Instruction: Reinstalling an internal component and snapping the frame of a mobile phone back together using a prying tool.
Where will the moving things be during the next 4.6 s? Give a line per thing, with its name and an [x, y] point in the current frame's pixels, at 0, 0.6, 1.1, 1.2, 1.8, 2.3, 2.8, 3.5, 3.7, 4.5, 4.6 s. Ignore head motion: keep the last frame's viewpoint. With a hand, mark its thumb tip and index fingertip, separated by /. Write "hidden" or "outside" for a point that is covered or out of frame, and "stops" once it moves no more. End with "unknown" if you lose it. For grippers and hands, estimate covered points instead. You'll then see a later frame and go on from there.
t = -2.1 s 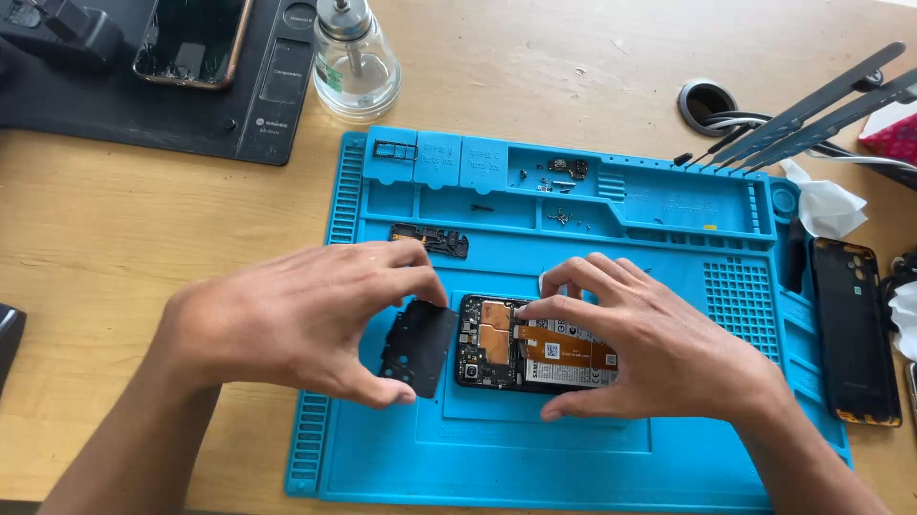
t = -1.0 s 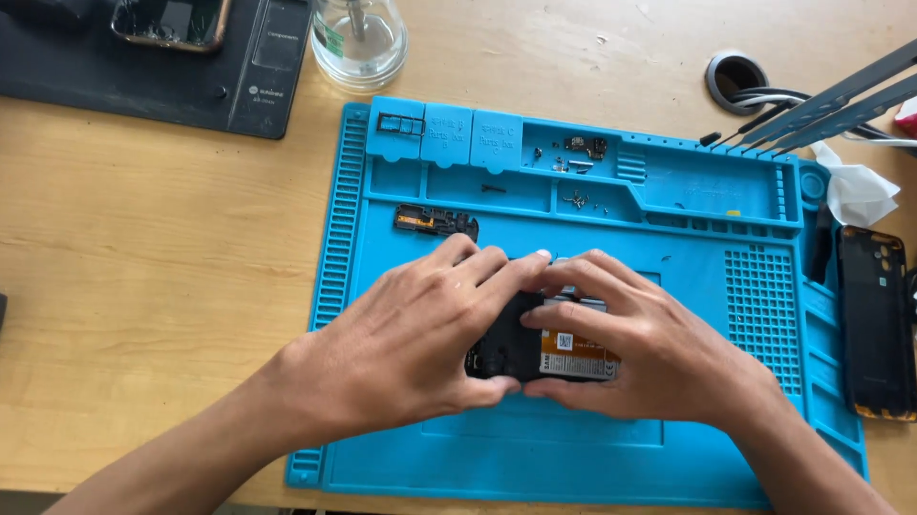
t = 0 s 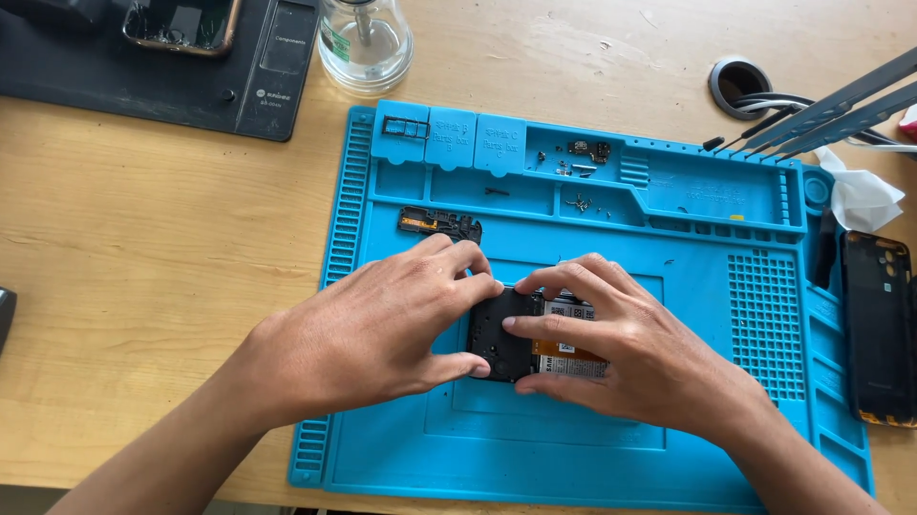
opened phone with exposed battery: [559, 339] [556, 337] [556, 337] [559, 347] [592, 316] [566, 327] [577, 358] [598, 392] [599, 400] [582, 383] [581, 380]
black motherboard cover plate: [503, 336] [505, 338] [502, 338] [504, 344] [563, 266] [581, 262] [603, 308] [628, 364] [623, 371] [607, 349] [604, 344]
left hand: [488, 374]/[495, 311] [482, 365]/[495, 323] [493, 373]/[507, 302] [490, 375]/[500, 313] [531, 306]/[542, 226] [537, 289]/[551, 272] [547, 339]/[567, 318] [545, 387]/[600, 346] [550, 393]/[583, 370] [539, 354]/[567, 330] [535, 346]/[564, 325]
right hand: [524, 393]/[504, 331] [529, 374]/[509, 335] [527, 368]/[518, 278] [523, 372]/[516, 283] [579, 304]/[607, 253] [577, 292]/[574, 246] [620, 324]/[629, 317] [629, 372]/[627, 337] [623, 386]/[624, 345] [653, 361]/[627, 328] [651, 358]/[627, 328]

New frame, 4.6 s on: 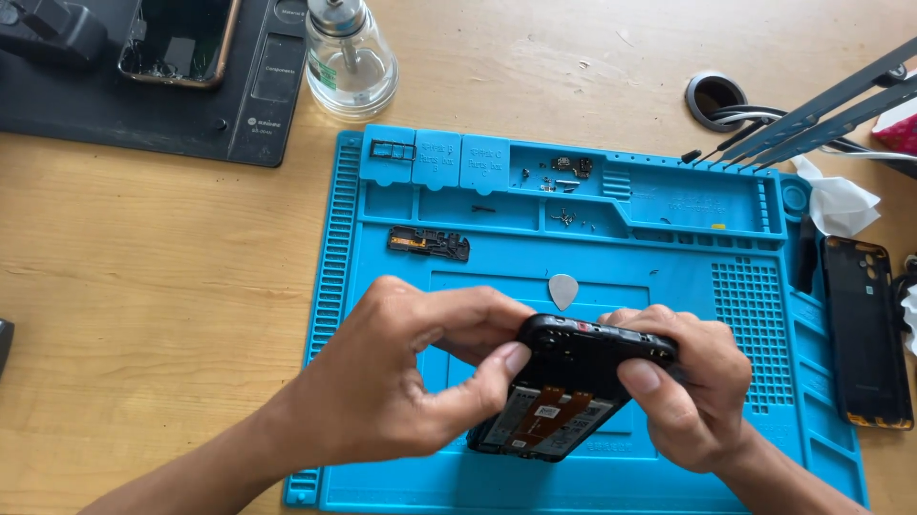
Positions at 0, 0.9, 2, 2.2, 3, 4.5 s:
opened phone with exposed battery: [566, 392] [545, 375] [562, 406] [557, 373] [509, 370] [571, 218]
black motherboard cover plate: [587, 356] [556, 323] [582, 370] [580, 318] [565, 304] [494, 303]
left hand: [518, 361]/[545, 340] [539, 356]/[532, 313] [560, 410]/[565, 354] [551, 370]/[549, 329] [516, 314]/[531, 320] [508, 274]/[480, 233]
right hand: [635, 368]/[613, 339] [607, 345]/[576, 337] [656, 384]/[603, 349] [608, 333]/[597, 333] [564, 351]/[547, 337] [538, 359]/[525, 292]

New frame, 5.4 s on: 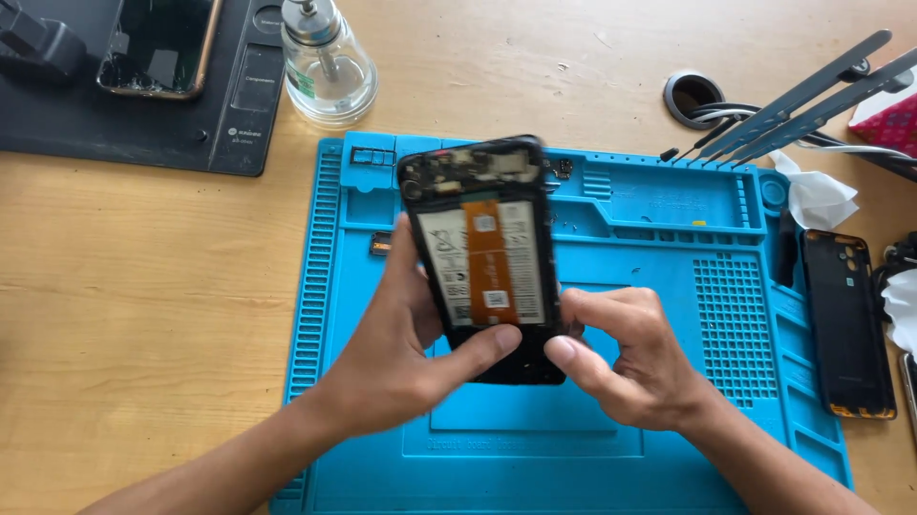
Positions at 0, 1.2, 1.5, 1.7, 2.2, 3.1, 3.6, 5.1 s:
opened phone with exposed battery: [484, 260] [501, 383] stops
black motherboard cover plate: [509, 356] hidden hidden hidden [425, 396] stops
small black speaker module: [383, 245] [383, 245] [383, 245] [383, 245] [414, 254] [476, 278] [523, 321] [535, 362]
left hand: [517, 335]/[473, 207] [510, 445]/[548, 317] [508, 442]/[545, 321] [515, 461]/[548, 304] [416, 276]/[429, 234] [459, 276]/[470, 265] [498, 318]/[506, 305] [526, 366]/[510, 368]
right hand: [551, 340]/[527, 328] [744, 192]/[676, 248] [734, 197]/[666, 253] [724, 203]/[659, 258] [704, 211]/[644, 264] [583, 361]/[577, 381] [565, 368]/[589, 374] [534, 403]/[527, 339]

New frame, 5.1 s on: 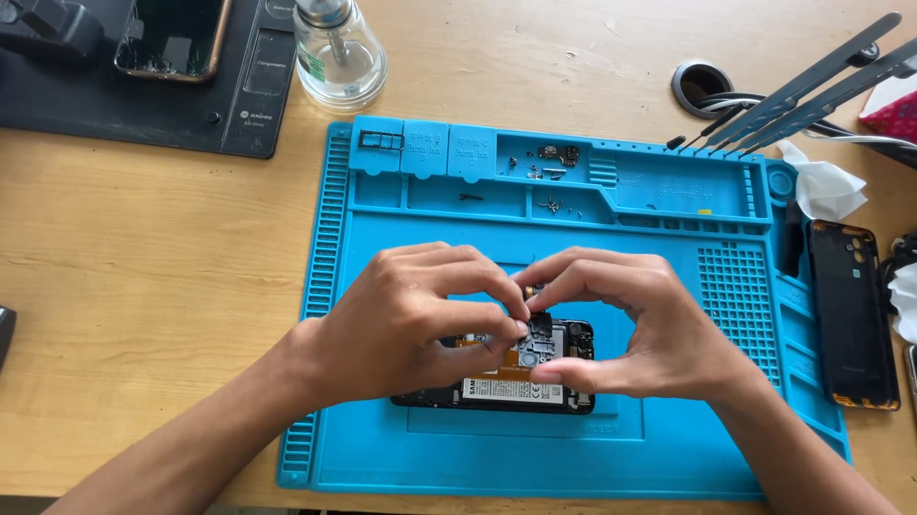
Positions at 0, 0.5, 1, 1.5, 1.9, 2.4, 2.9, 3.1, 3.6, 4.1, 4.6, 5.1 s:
opened phone with exposed battery: [493, 366] [498, 364] [461, 346] [443, 341] [449, 342] [453, 345] [448, 342] [448, 342] [451, 348] [474, 329] [556, 388] [555, 391]
black motherboard cover plate: [424, 395] hidden hidden hidden hidden [347, 308] [355, 315] [356, 316] hidden hidden hidden hidden
small black speaker module: [534, 329] [576, 263] [568, 271] [549, 314] [527, 341] [524, 341] [525, 341] [525, 340] [522, 345] [532, 298] [570, 357] [568, 362]
left hand: [527, 342]/[511, 344] [517, 445]/[531, 319] [465, 404]/[495, 302] [445, 406]/[465, 304] [495, 403]/[514, 280] [504, 399]/[511, 297] [528, 382]/[508, 305] [526, 381]/[520, 293] [513, 354]/[502, 318] [505, 316]/[488, 293] [535, 372]/[526, 337] [532, 376]/[536, 354]
right hand: [534, 379]/[528, 317] [569, 326]/[602, 268] [560, 335]/[599, 279] [550, 294]/[562, 324] [535, 326]/[523, 312] [521, 326]/[529, 308] [536, 311]/[539, 303] [532, 319]/[521, 291] [528, 339]/[540, 330] [561, 350]/[552, 327] [626, 374]/[593, 364] [616, 381]/[594, 367]

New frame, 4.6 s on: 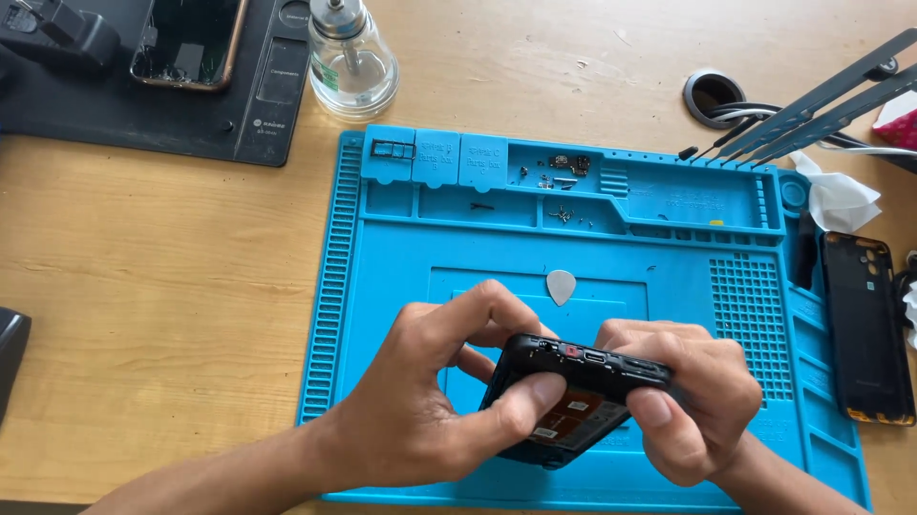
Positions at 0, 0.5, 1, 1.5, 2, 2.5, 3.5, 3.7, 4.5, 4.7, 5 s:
opened phone with exposed battery: [570, 403] [569, 406] [565, 404] [566, 408] [574, 406] [614, 439] [587, 418] [577, 395] [537, 317] [530, 326] [520, 321]
black motherboard cover plate: hidden hidden hidden hidden hidden hidden hidden hidden [486, 387] [471, 396] [458, 395]
small black speaker module: [585, 372] [582, 376] [577, 373] [580, 378] [588, 383] [633, 442] [612, 414] [600, 364] [586, 244] [586, 261] [588, 248]
left hand: [551, 388]/[541, 352] [547, 391]/[551, 369] [542, 388]/[561, 360] [540, 394]/[561, 366] [543, 398]/[575, 366] [563, 458]/[619, 418] [569, 447]/[602, 387] [528, 387]/[589, 344] [540, 303]/[560, 286] [544, 319]/[549, 311] [539, 330]/[542, 285]
right hand: [642, 390]/[606, 377] [631, 397]/[607, 381] [633, 387]/[614, 388] [651, 396]/[602, 388] [651, 394]/[620, 375] [666, 453]/[625, 427] [635, 428]/[600, 403] [628, 384]/[610, 386] [606, 285]/[565, 292] [585, 312]/[565, 331] [593, 298]/[554, 300]

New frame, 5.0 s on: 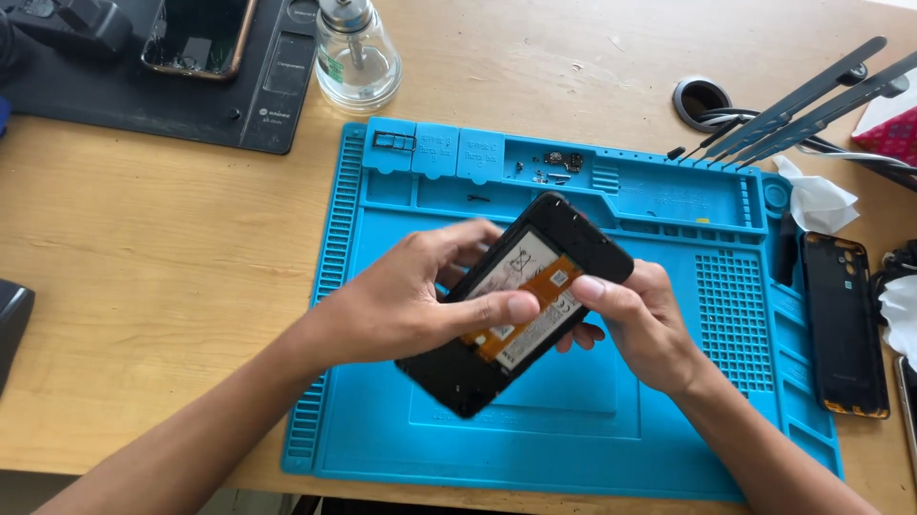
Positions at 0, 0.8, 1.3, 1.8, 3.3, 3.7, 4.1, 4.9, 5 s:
opened phone with exposed battery: [513, 305] [498, 302] [498, 332] [500, 353] [522, 327] [533, 346] [530, 355] [532, 347] [532, 345]
black motherboard cover plate: [451, 375] hidden hidden hidden [454, 292] [460, 300] [462, 302] [460, 292] [459, 290]
small black speaker module: [579, 236] [582, 302] [582, 339] [581, 360] [600, 378] [609, 412] [605, 426] [597, 413] [599, 411]
long grey metal tweezers: [787, 102] [787, 102] [787, 102] [787, 102] [787, 102] [783, 95] [797, 116] [716, 366] [730, 393]
left hand: [530, 307]/[534, 271] [486, 358]/[523, 201] [488, 393]/[543, 245] [490, 416]/[553, 277] [439, 343]/[499, 233] [477, 333]/[503, 301] [478, 332]/[494, 312] [481, 324]/[500, 305] [481, 322]/[500, 303]
right hand: [583, 284]/[546, 288] [534, 381]/[536, 252] [525, 394]/[532, 290] [530, 416]/[523, 298] [740, 125]/[762, 136] [714, 139]/[728, 133] [723, 139]/[738, 142] [621, 332]/[633, 338] [659, 360]/[667, 360]

